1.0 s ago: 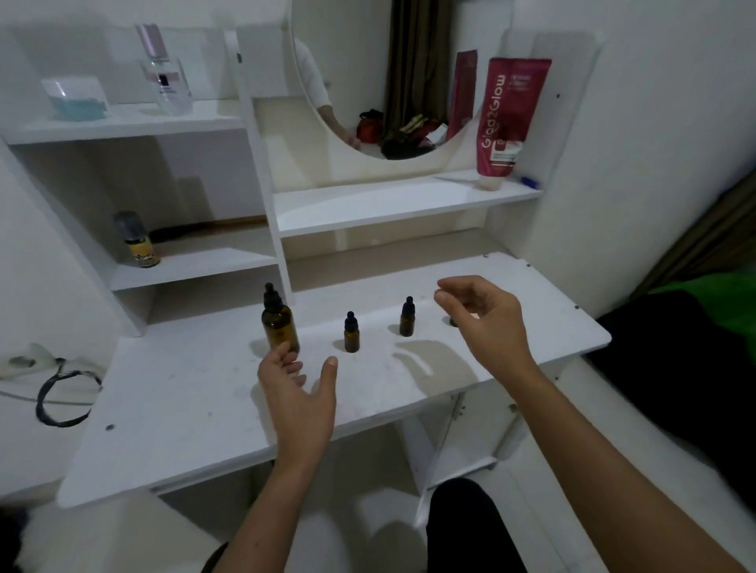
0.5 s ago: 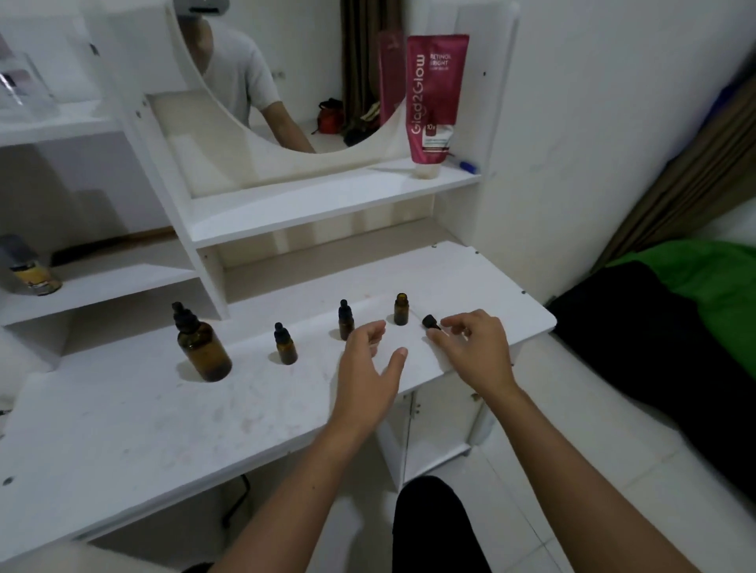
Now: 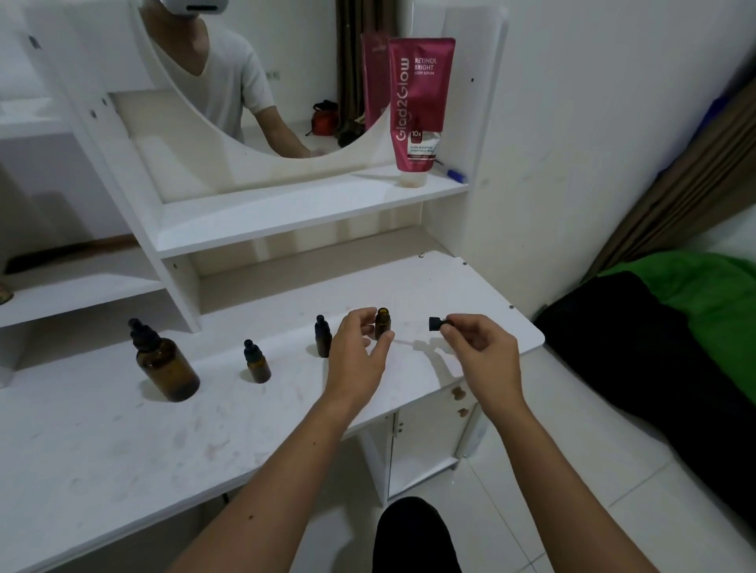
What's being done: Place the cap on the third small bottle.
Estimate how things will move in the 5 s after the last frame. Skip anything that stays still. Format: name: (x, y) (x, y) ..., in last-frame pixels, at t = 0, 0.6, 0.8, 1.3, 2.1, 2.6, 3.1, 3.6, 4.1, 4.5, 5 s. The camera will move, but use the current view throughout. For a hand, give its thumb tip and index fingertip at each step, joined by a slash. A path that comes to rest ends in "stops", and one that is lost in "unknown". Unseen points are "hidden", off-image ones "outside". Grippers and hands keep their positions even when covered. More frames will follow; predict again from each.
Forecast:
small black dropper cap: (437, 324) (398, 296) (385, 304) stops
right hand: (447, 329)/(449, 321) (411, 296)/(404, 284) (398, 303)/(387, 290) (395, 299)/(391, 287) (393, 308)/(386, 293) (397, 309)/(383, 297) (388, 314)/(388, 299) (392, 310)/(387, 294) (395, 314)/(381, 295) (393, 317)/(385, 298) (390, 316)/(392, 289)

